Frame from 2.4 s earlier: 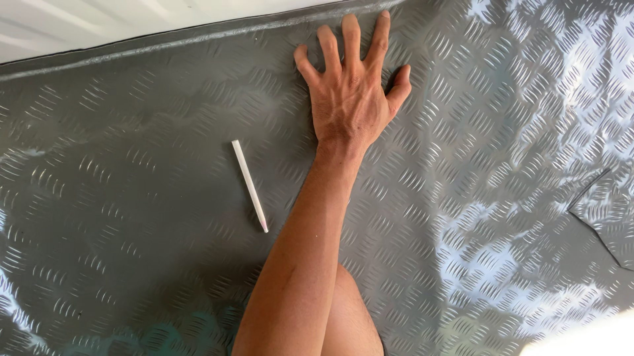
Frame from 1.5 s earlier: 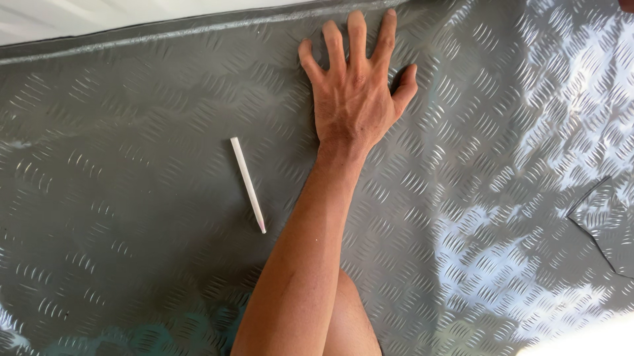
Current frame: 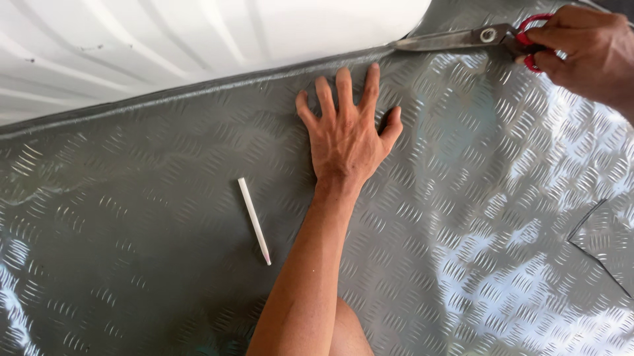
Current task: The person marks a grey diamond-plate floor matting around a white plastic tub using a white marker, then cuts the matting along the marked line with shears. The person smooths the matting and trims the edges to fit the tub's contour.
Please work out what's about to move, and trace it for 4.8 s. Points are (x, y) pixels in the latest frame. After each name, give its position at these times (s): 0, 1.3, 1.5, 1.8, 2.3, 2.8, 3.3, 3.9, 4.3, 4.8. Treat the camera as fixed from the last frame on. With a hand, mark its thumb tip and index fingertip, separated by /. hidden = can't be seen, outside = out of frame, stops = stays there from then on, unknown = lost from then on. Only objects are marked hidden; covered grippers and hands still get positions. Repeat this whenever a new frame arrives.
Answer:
red-handled metal shears: (487, 37) (470, 38) (469, 39) (472, 38) (475, 41) (461, 45) (460, 48) (454, 50) (450, 49) (444, 51)
right hand: (540, 53)/(531, 37) (520, 55)/(514, 38) (521, 53)/(510, 39) (524, 53)/(514, 37) (523, 59)/(520, 41) (509, 61)/(506, 44) (507, 65)/(500, 53) (502, 66)/(495, 55) (499, 68)/(491, 54) (495, 67)/(486, 52)

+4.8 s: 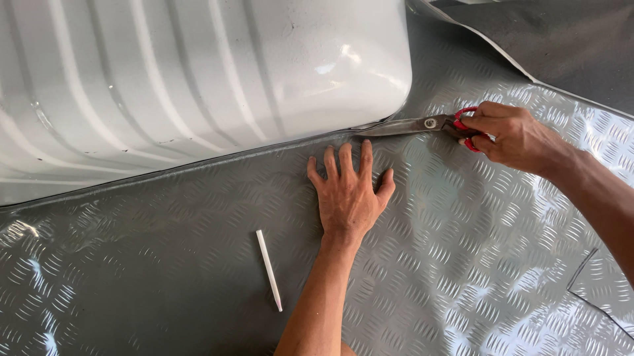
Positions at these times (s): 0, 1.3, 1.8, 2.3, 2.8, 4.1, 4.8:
red-handled metal shears: (430, 124) (426, 124) (422, 125) (414, 128) (412, 127) (401, 128) (408, 120)
left hand: (389, 172)/(364, 145) (390, 173)/(365, 145) (392, 173)/(367, 146) (391, 173)/(366, 146) (393, 172)/(366, 147) (393, 168)/(371, 146) (367, 198)/(350, 158)
right hand: (474, 137)/(465, 125) (471, 137)/(457, 127) (463, 139)/(452, 131) (458, 140)/(446, 130) (454, 144)/(444, 130) (445, 146)/(432, 131) (444, 142)/(440, 130)

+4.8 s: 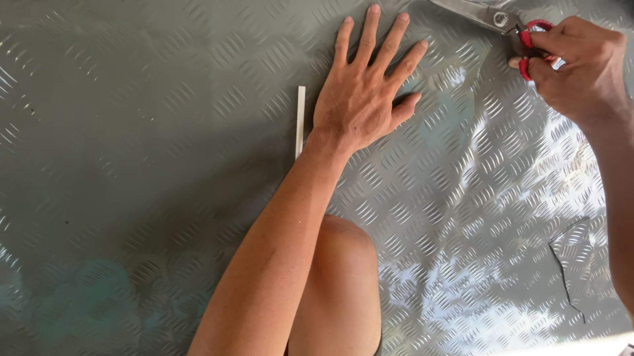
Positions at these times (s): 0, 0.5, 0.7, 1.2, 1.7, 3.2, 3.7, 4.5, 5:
red-handled metal shears: (500, 20) (491, 18) (492, 16) (477, 12) (476, 11) (465, 4) (450, 1) outside outside
left hand: (420, 97)/(425, 39) (419, 96)/(422, 43) (420, 96)/(422, 44) (420, 96)/(422, 42) (385, 77)/(366, 15) (374, 70)/(354, 2) (374, 69)/(351, 8) stops
right hand: (525, 62)/(532, 46) (517, 57)/(523, 33) (521, 49)/(520, 29) (507, 51)/(506, 26) (509, 50)/(509, 32) (492, 42)/(493, 21) (492, 37)/(480, 21) (475, 32)/(470, 15) (461, 35)/(452, 15)

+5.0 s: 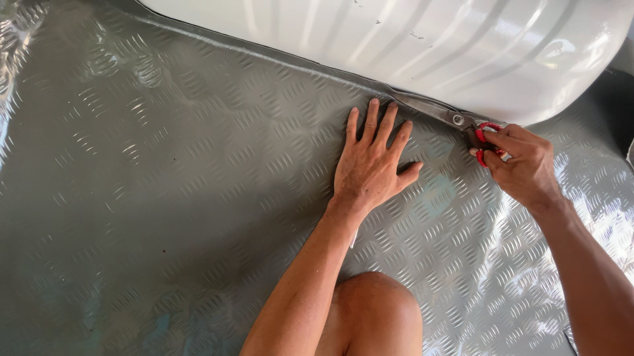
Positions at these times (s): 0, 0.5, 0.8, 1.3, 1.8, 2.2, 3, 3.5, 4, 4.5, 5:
red-handled metal shears: (458, 120) (449, 117) (449, 117) (445, 114) (442, 107) (441, 107) (431, 106) (423, 106) (411, 102) (407, 100) (405, 100)
left hand: (420, 165)/(406, 124) (419, 165)/(406, 123) (421, 165)/(407, 123) (412, 146)/(403, 119) (374, 130)/(360, 92) (374, 129)/(358, 94) (372, 129)/(351, 97) (370, 127)/(350, 103) (369, 125)/(351, 109) (366, 122)/(350, 113) (365, 120)/(351, 117)
right hand: (485, 148)/(479, 134) (479, 148)/(475, 131) (479, 148)/(472, 130) (473, 144)/(469, 126) (465, 139)/(466, 120) (467, 137)/(464, 120) (459, 133)/(454, 121) (451, 136)/(446, 121) (439, 133)/(437, 116) (434, 132)/(431, 116) (436, 131)/(431, 116)

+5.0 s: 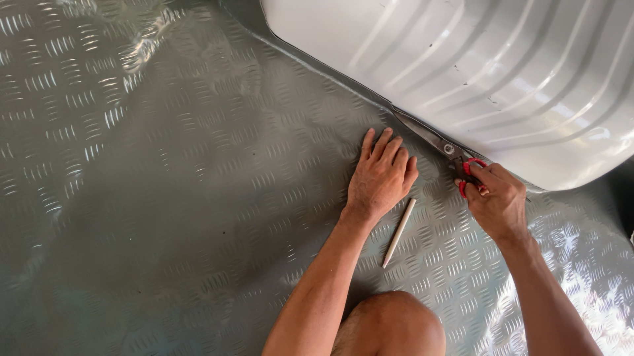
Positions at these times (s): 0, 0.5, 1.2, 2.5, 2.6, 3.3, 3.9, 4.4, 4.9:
red-handled metal shears: (448, 149) (447, 146) (457, 160) (411, 110) (412, 110) (417, 108) (416, 113) (398, 106) (396, 101)
thin grey strip of matting: (436, 131) (435, 131) (410, 107) (414, 105) (415, 105) (415, 103) (419, 104) (406, 94) (403, 91)
left hand: (414, 159)/(402, 153) (419, 141)/(419, 127) (437, 129)/(432, 129) (446, 127)/(439, 130) (445, 128)/(440, 130) (449, 125)/(444, 122) (455, 125)/(453, 123) (456, 120)/(456, 124) (461, 115)/(460, 115)
right hand: (470, 182)/(469, 168) (466, 179)/(468, 162) (470, 172)/(469, 159) (447, 160)/(449, 159) (448, 162)/(450, 161) (453, 155)/(458, 160) (434, 148)/(444, 134) (409, 148)/(425, 118) (410, 137)/(418, 132)

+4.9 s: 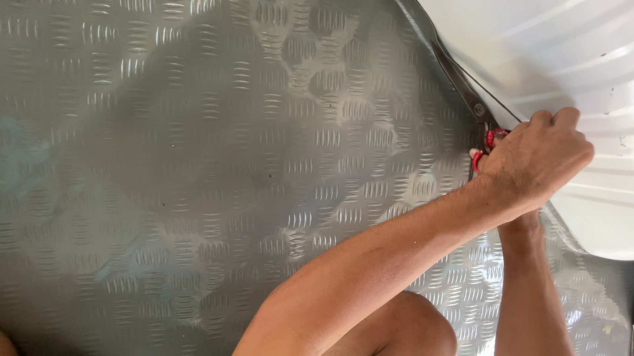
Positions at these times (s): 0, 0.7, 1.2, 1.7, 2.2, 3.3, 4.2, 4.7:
red-handled metal shears: (478, 110) (468, 90) (459, 78) (454, 75) (441, 71) (405, 66) (383, 56) (364, 43)
thin grey strip of matting: (498, 102) (502, 102) (498, 96) (496, 85) (506, 72) (541, 80) (531, 86) (463, 105)
left hand: (549, 149)/(549, 148) (560, 156)/(558, 152) (559, 166)/(555, 166) (592, 166)/(583, 165) (603, 176)/(606, 165) (578, 202)/(623, 162) (526, 220)/(541, 209) (466, 229)/(469, 212)
right hand: (476, 152)/(488, 150) (477, 141)/(491, 148) (472, 132)/(484, 144) (458, 120)/(468, 126) (434, 119)/(444, 123) (387, 113)/(391, 124) (363, 98)/(359, 107) (335, 84)/(329, 99)

